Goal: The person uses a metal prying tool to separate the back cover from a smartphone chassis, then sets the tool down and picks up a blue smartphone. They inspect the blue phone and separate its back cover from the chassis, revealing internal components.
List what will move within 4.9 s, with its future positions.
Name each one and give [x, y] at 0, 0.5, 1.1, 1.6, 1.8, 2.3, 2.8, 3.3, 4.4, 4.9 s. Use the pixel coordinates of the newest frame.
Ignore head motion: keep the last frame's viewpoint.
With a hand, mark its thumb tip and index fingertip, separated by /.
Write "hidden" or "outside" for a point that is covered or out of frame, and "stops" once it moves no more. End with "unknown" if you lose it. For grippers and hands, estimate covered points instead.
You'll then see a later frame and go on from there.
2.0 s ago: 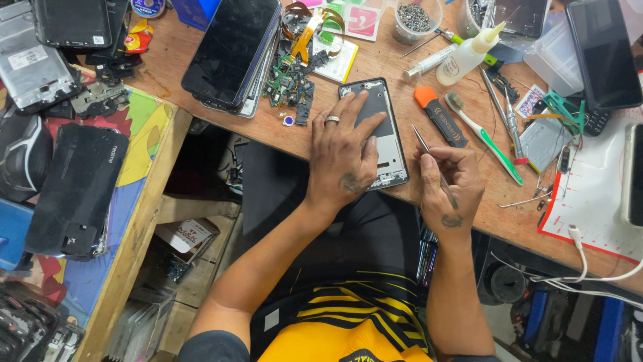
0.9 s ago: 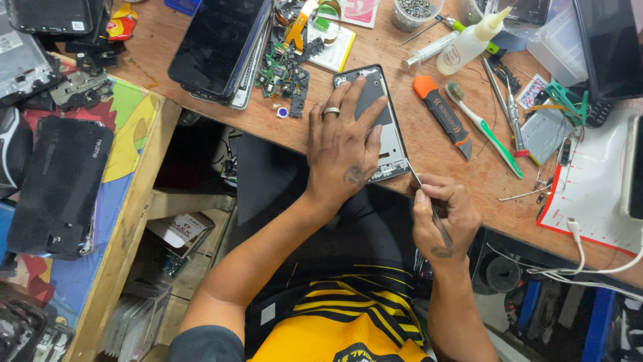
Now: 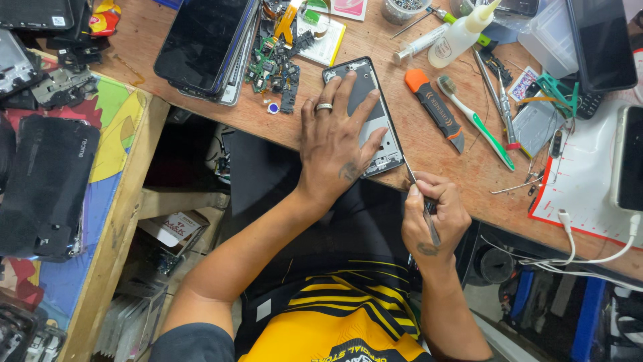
thin metal prying tool: [422, 202] [420, 188] [414, 183] [414, 176] [419, 194] [409, 163] [401, 134] [398, 123] [398, 151] [401, 147]
left hand: [385, 134]/[375, 92] [382, 131]/[370, 91] [382, 132]/[370, 92] [380, 133]/[369, 93] [379, 133]/[369, 92] [380, 133]/[368, 91] [378, 133]/[356, 85] stops
right hand: [417, 185]/[423, 187] [412, 172]/[416, 172] [408, 170]/[412, 175] [406, 163]/[410, 164] [414, 176]/[418, 180] [402, 149]/[406, 149] [392, 116]/[397, 115] [390, 107]/[397, 104] [391, 141]/[395, 134] [393, 132]/[398, 129]

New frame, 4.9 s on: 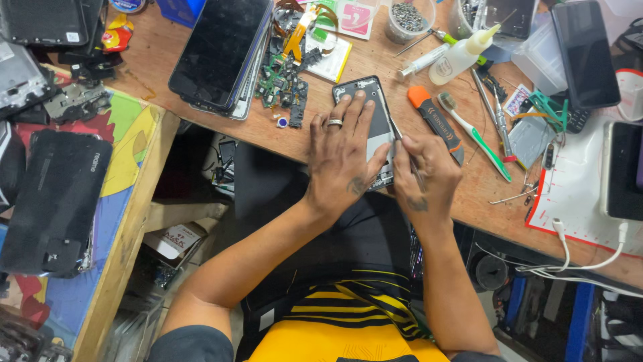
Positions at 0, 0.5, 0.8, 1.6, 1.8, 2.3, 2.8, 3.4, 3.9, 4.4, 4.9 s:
thin metal prying tool: [409, 158] [410, 145] [402, 122] [414, 147] [406, 124] [416, 137] [397, 119] [404, 128] [424, 202] [423, 206] [420, 216]
right hand: [401, 144]/[406, 141] [402, 132]/[408, 130] [394, 111]/[400, 110] [405, 132]/[410, 131] [398, 109]/[403, 108] [408, 123]/[411, 125] [397, 103]/[401, 103] [397, 115]/[403, 115] [417, 188]/[422, 186] [417, 190]/[422, 194] [417, 200]/[422, 205]

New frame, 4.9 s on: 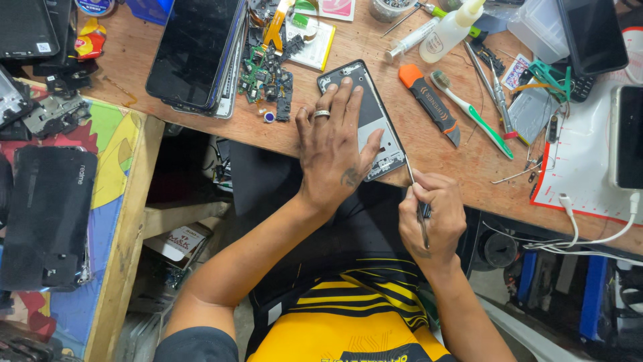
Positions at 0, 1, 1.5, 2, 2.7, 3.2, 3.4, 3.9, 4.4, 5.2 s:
opened smartphone chassis: [362, 122] [363, 118] [363, 116] [363, 116] [363, 116] [363, 116] [363, 116] [384, 132] [373, 138] [366, 138]
thin metal prying tool: [417, 204] [425, 183] [451, 190] [447, 196] [446, 190] [450, 188] [464, 177] [465, 174] [451, 180] [445, 177]
left hand: [381, 133]/[357, 89] [382, 134]/[352, 92] [474, 238]/[463, 221] [433, 179]/[443, 189] [383, 152]/[396, 147] [365, 147]/[367, 96] [373, 120]/[396, 80] [413, 133]/[388, 104] [414, 157]/[403, 99] [406, 158]/[392, 99]
right hand: [413, 187]/[418, 192] [420, 168]/[427, 173] [446, 176]/[453, 176] [442, 181]/[448, 182] [441, 178]/[446, 179] [441, 172]/[450, 168] [454, 174]/[458, 158] [452, 171]/[464, 147] [453, 171]/[447, 156] [443, 167]/[438, 154]

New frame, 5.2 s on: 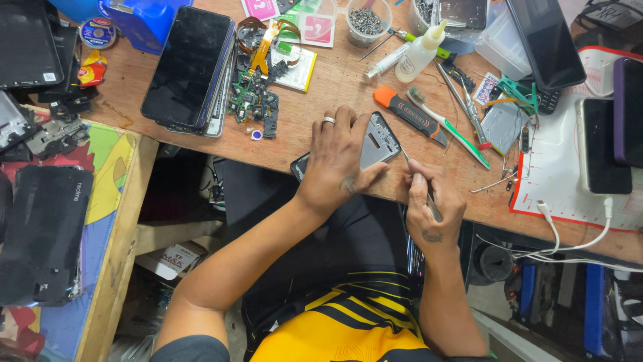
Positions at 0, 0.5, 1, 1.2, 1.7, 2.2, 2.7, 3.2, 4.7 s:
thin metal prying tool: [422, 185] [420, 173] [423, 178] [420, 176] [420, 169] [406, 155] [399, 152] [398, 155] [411, 144]
left hand: [385, 169]/[368, 115] [384, 169]/[367, 114] [385, 166]/[367, 112] [384, 168]/[368, 114] [382, 165]/[365, 113] [380, 170]/[364, 117] [379, 172]/[363, 116] [380, 170]/[352, 106] [384, 173]/[358, 114]
right hand: [419, 176]/[414, 163] [411, 159]/[406, 148] [421, 169]/[417, 155] [416, 171]/[413, 155] [413, 154]/[408, 142] [398, 144]/[396, 131] [390, 143]/[387, 129] [386, 147]/[384, 132] [406, 137]/[401, 126]

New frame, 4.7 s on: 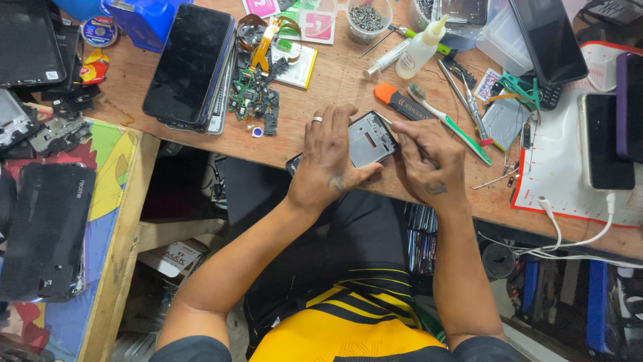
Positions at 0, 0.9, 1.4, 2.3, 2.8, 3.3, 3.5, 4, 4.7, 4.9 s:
opened smartphone chassis: [343, 150] [338, 152] [353, 156] stops
thin metal prying tool: [407, 140] [450, 195] [410, 176] [398, 185] [395, 182] [386, 164] [395, 178] [407, 179] [392, 166] [395, 174]
left hand: [381, 169]/[354, 110] [378, 164]/[353, 108] [347, 137]/[330, 123] [357, 145]/[348, 118] stops
right hand: [402, 133]/[397, 122] [449, 187]/[446, 175] [400, 175]/[401, 161] [394, 179]/[389, 163] [391, 174]/[386, 159] [378, 156]/[373, 139] [389, 173]/[384, 157] [401, 173]/[394, 157] [386, 161]/[380, 146] [390, 167]/[383, 150]

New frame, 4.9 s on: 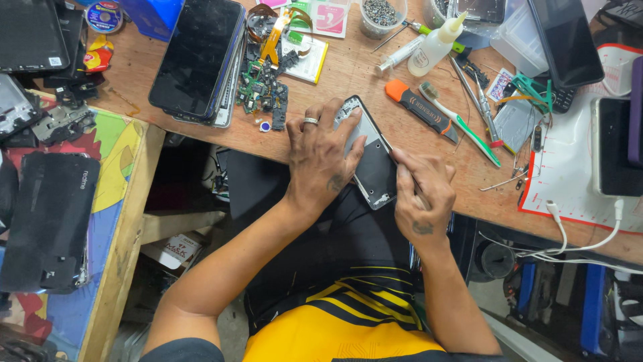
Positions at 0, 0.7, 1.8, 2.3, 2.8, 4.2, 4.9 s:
opened smartphone chassis: [364, 153] [364, 153] [365, 155] [363, 154] [363, 157] [386, 153] [385, 156]
thin metal prying tool: [407, 173] [401, 160] [393, 159] [399, 150] [398, 153] [404, 167] [409, 166]
left hand: [364, 140]/[358, 111] [364, 140]/[358, 111] [365, 141]/[360, 113] [364, 142]/[357, 113] [363, 143]/[357, 113] [363, 147]/[365, 136] [359, 154]/[369, 133]
right hand: [402, 166]/[395, 148] [392, 152]/[387, 137] [384, 158]/[381, 138] [389, 145]/[384, 129] [389, 144]/[384, 129] [397, 163]/[396, 149] [407, 163]/[405, 149]

